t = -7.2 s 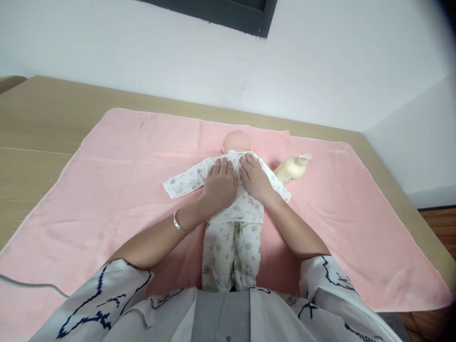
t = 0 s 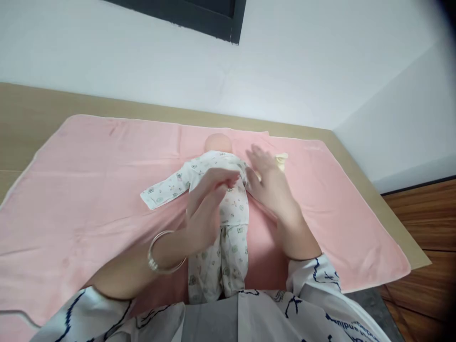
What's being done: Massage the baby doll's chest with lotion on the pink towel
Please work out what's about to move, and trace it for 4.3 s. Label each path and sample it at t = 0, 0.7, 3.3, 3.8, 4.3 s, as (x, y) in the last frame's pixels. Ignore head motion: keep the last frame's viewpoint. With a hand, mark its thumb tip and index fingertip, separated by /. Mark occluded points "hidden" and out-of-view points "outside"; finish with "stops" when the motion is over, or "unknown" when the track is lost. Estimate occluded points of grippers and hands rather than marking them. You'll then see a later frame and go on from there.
right hand: (248, 170)/(242, 153) (280, 162)/(274, 166) outside/(168, 254) unknown

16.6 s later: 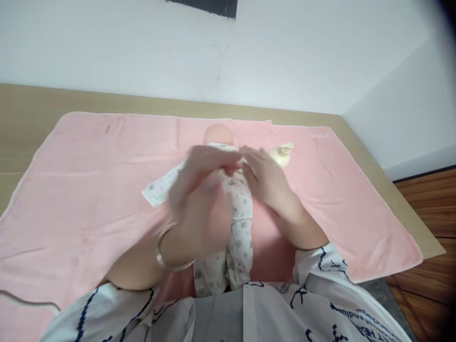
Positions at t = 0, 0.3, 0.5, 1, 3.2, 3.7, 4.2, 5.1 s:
left hand: (223, 162)/(236, 158) (261, 139)/(276, 145) (268, 136)/(288, 144) (232, 160)/(247, 161) outside/(298, 245) unknown
right hand: (244, 165)/(234, 150) (294, 155)/(286, 142) (287, 159)/(277, 153) (267, 157)/(276, 143) unknown

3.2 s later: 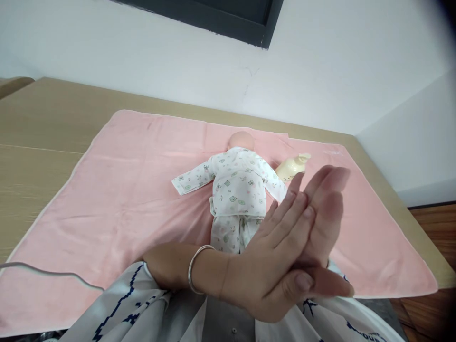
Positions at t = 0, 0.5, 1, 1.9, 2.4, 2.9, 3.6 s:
right hand: (345, 291)/(410, 201) (225, 299)/(255, 209) unknown

